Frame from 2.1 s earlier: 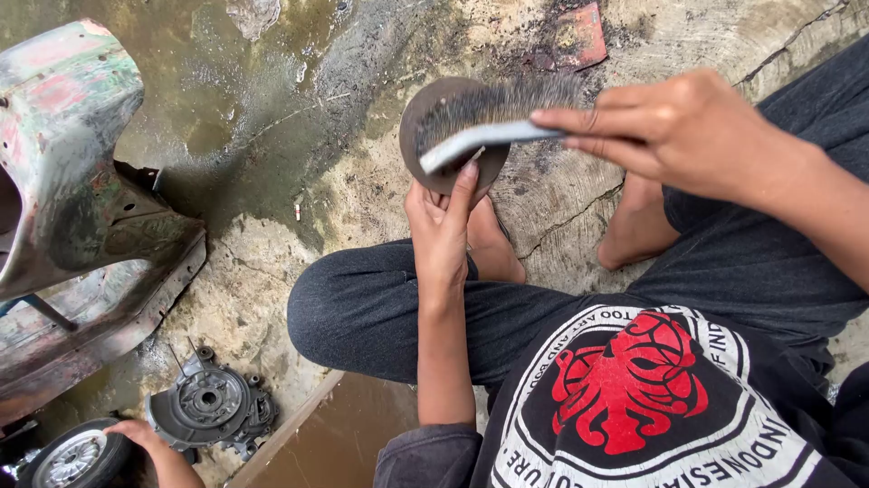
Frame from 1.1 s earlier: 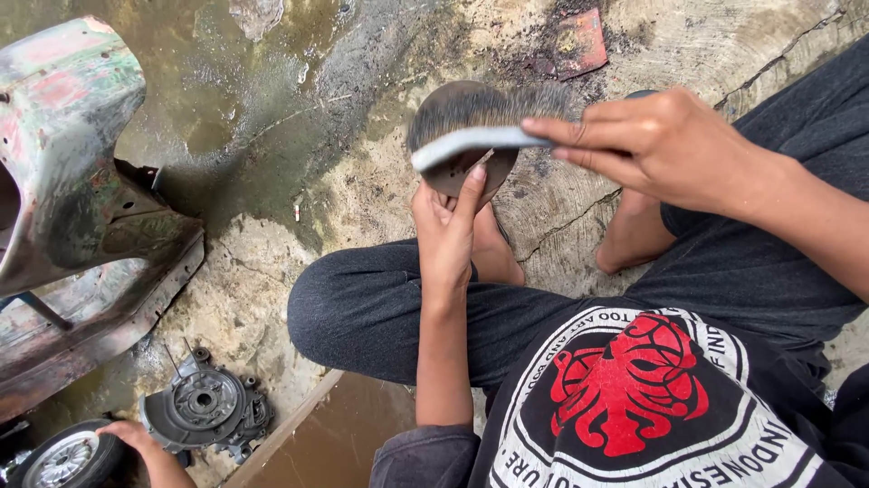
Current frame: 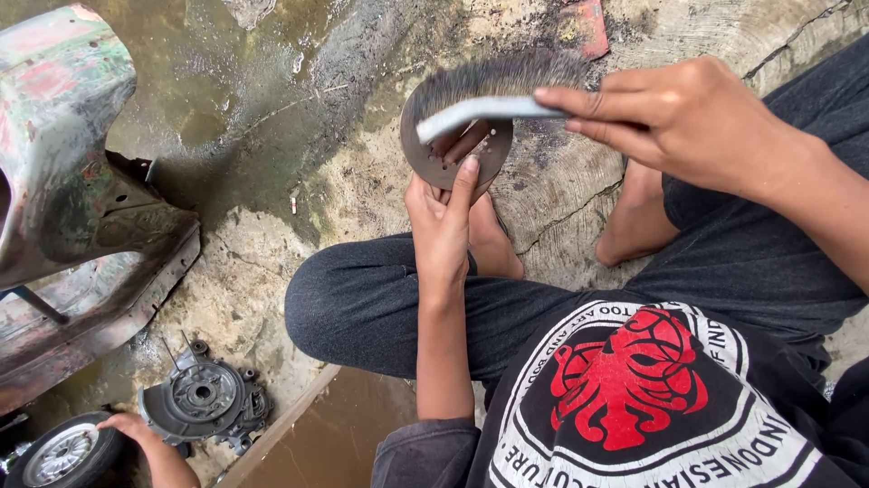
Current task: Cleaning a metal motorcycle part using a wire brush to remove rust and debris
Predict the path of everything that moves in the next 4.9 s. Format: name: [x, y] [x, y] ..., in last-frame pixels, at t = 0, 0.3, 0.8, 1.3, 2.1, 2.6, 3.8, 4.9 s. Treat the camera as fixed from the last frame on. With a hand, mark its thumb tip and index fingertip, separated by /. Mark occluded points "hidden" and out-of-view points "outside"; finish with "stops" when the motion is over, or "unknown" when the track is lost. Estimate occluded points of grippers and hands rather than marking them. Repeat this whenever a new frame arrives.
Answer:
round perforated metal disc: [456, 134] [456, 136] [457, 132] [455, 129] [464, 129] [495, 70] [430, 45] [405, 46]
wire brush with red handle: [532, 100] [531, 94] [526, 119] [524, 132] [529, 133] [568, 61] [513, 40] [508, 75]
left hand: [473, 161]/[458, 135] [475, 161]/[463, 132] [474, 164]/[459, 147] [471, 162]/[457, 148] [483, 157]/[473, 141] [510, 114]/[499, 74] [488, 67]/[491, 53] [419, 58]/[439, 80]
right hand: [579, 131]/[541, 94] [581, 127]/[541, 87] [571, 155]/[530, 117] [569, 164]/[526, 131] [578, 165]/[534, 126] [651, 94]/[590, 45] [591, 94]/[538, 32] unknown

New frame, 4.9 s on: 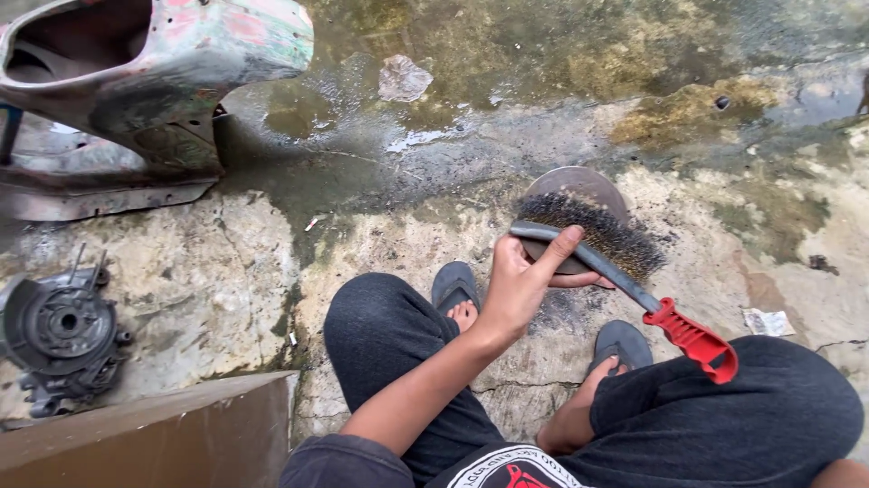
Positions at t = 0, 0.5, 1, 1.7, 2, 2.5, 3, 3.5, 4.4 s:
round perforated metal disc: [573, 220] [575, 221] [564, 217] [543, 196] [558, 192] [561, 189] [559, 187] [556, 188] [563, 195]
wire brush with red handle: [622, 274] [622, 279] [623, 276] [605, 240] [616, 222] [622, 225] [630, 241] [634, 239] [643, 248]
left hand: [581, 232]/[574, 247] [580, 234]/[576, 250] [568, 231]/[563, 242] [553, 225]/[545, 220] [554, 236]/[548, 206] [554, 235]/[552, 205] [547, 231]/[550, 202] [544, 233]/[544, 209] [550, 242]/[552, 219]

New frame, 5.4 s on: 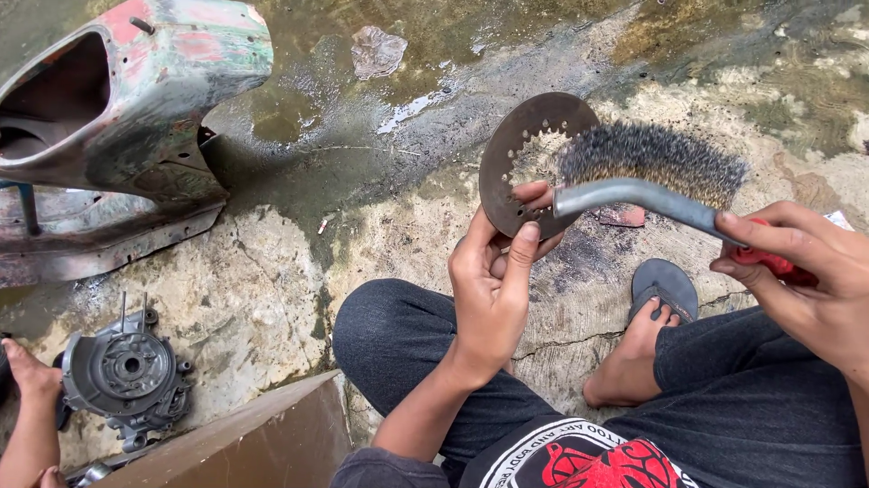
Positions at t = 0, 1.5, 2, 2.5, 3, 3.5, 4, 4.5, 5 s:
round perforated metal disc: [539, 165] [535, 170] [539, 157] [528, 182] [530, 184] [542, 166] [536, 180] [538, 181] [542, 165]
wire brush with red handle: [686, 203] [652, 225] [653, 262] [645, 267] [645, 269] [648, 266] [648, 263] [648, 259] [657, 248]
left hand: [534, 227]/[538, 187] [514, 216]/[530, 185] [513, 203]/[519, 163] [520, 206]/[521, 174] [515, 207]/[527, 184] [524, 214]/[532, 192] [512, 212]/[518, 180] [508, 209]/[515, 179] [528, 214]/[532, 188]
right hand: [713, 263]/[719, 218] [718, 288]/[683, 235] [726, 297]/[660, 266] [713, 298]/[650, 272] [719, 306]/[656, 272] [725, 306]/[661, 276] [722, 310]/[661, 268] [718, 309]/[659, 264] [731, 296]/[669, 257]

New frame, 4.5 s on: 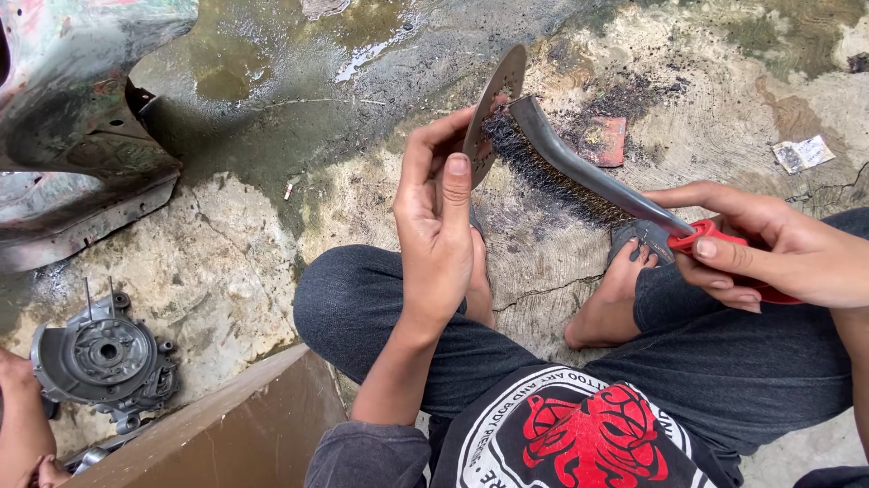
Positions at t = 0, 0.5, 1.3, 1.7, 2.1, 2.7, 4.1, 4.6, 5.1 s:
round perforated metal disc: [494, 117] [497, 96] [473, 106] [469, 113] [477, 113] [481, 102] [481, 115] [478, 115] [475, 130]
left hand: [461, 154]/[468, 118] [486, 158]/[488, 127] [426, 140]/[447, 117] [433, 140]/[448, 122] [444, 149]/[463, 123] [437, 148]/[450, 121] [430, 151]/[446, 119] [466, 151]/[433, 108] [399, 175]/[459, 119]
right hand: [699, 249]/[637, 204] [712, 235]/[647, 197] [714, 243]/[636, 210] [709, 234]/[631, 207] [718, 232]/[650, 203] [728, 237]/[661, 200] [729, 244]/[660, 208] [721, 235]/[653, 199] [710, 242]/[642, 207]

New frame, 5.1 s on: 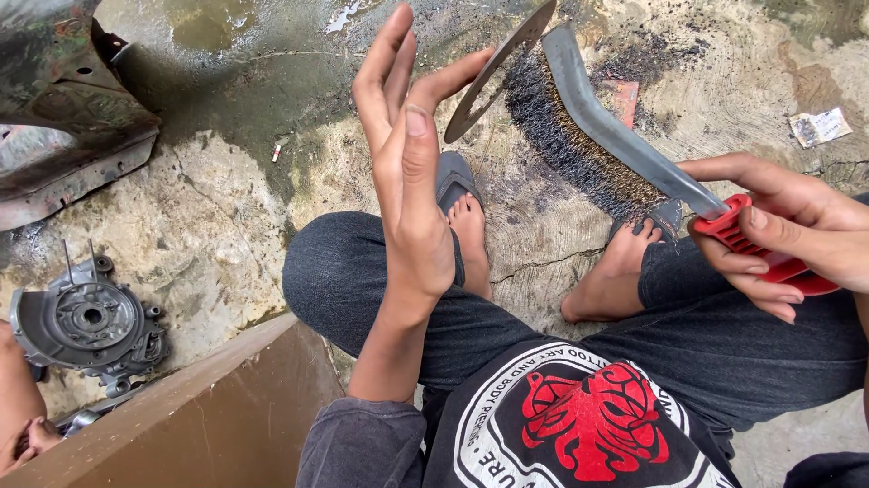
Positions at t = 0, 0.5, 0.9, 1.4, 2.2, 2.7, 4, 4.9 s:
round perforated metal disc: [500, 70] [503, 53] [496, 77] [500, 70] [506, 54] [507, 65] [524, 35] [662, 117]
wire brush with red handle: [646, 163] [645, 163] [643, 163] [649, 161] [646, 156] [655, 144] [677, 128] [859, 175]
left hand: [406, 123]/[477, 59] [469, 106]/[480, 64] [457, 102]/[477, 61] [461, 102]/[487, 58] [473, 98]/[490, 45] [519, 106]/[515, 66] [490, 84]/[496, 63] [614, 161]/[630, 144]
right hand: [749, 216]/[671, 175] [747, 216]/[675, 174] [748, 216]/[675, 175] [749, 215]/[676, 176] [747, 210]/[673, 170] [755, 206]/[681, 159] [752, 222]/[723, 138] outside

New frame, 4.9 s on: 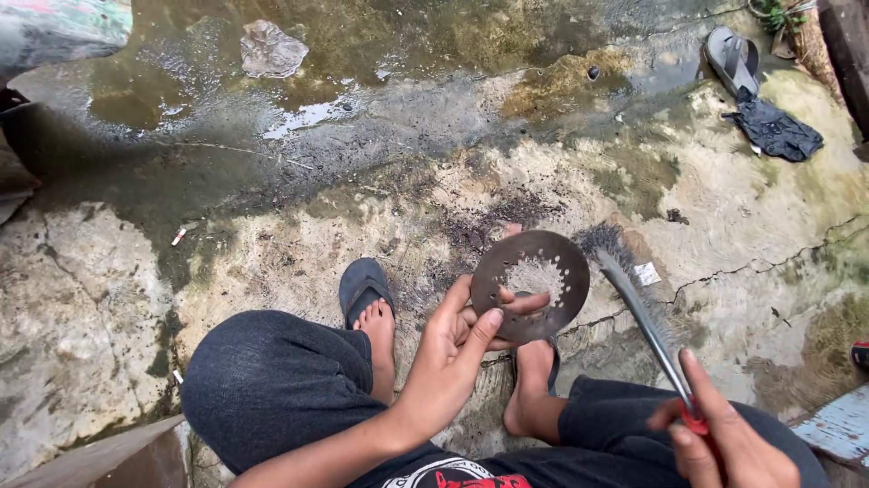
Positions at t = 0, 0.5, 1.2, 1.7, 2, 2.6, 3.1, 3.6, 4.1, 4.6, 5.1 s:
round perforated metal disc: [531, 285] [530, 293] [524, 295] [525, 292] [523, 292] [514, 294] [515, 294] [520, 294] [518, 297] [522, 299] [513, 299]
wire brush with red handle: [649, 331] [574, 329] [603, 312] [576, 330] [580, 325] [581, 324] [585, 325] [578, 329] [579, 330] [574, 337] [570, 338]
left hand: [500, 311]/[511, 298] [503, 313]/[509, 305] [506, 313]/[521, 284] [500, 311]/[514, 297] [499, 311]/[512, 295] [496, 308]/[511, 288] [499, 310]/[511, 299] [495, 310]/[505, 300] [499, 310]/[510, 297] [495, 308]/[504, 310] [492, 304]/[499, 303]
right hand: [686, 419]/[691, 354] [632, 414]/[611, 348] [642, 402]/[626, 335] [634, 411]/[612, 349] [637, 410]/[615, 348] [635, 409]/[612, 346] [640, 409]/[617, 346] [636, 412]/[611, 350] stops

